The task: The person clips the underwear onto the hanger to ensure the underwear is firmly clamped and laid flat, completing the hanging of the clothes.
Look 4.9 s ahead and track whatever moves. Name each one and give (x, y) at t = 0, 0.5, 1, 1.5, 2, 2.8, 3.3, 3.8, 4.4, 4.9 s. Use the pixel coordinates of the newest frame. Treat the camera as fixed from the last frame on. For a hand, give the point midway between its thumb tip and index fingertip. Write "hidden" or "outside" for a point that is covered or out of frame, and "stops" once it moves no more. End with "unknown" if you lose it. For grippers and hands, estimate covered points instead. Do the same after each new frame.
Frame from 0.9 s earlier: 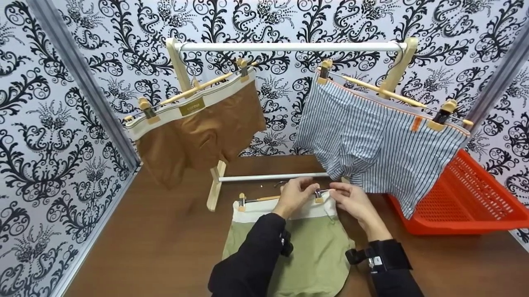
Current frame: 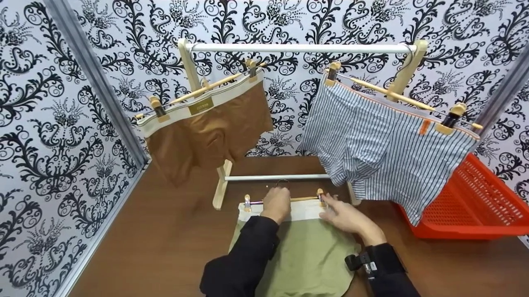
green underwear on wooden clip hanger: (299, 241) (299, 242) (297, 245) (296, 238) (306, 233) (300, 208) (301, 194) (289, 174) (288, 164) (288, 165)
left hand: (287, 205) (288, 202) (280, 207) (283, 197) (294, 180) (301, 148) (301, 119) (297, 96) (293, 84) (292, 86)
right hand: (323, 207) (322, 214) (328, 201) (324, 200) (329, 191) (321, 189) (313, 164) (308, 134) (298, 113) (298, 111)

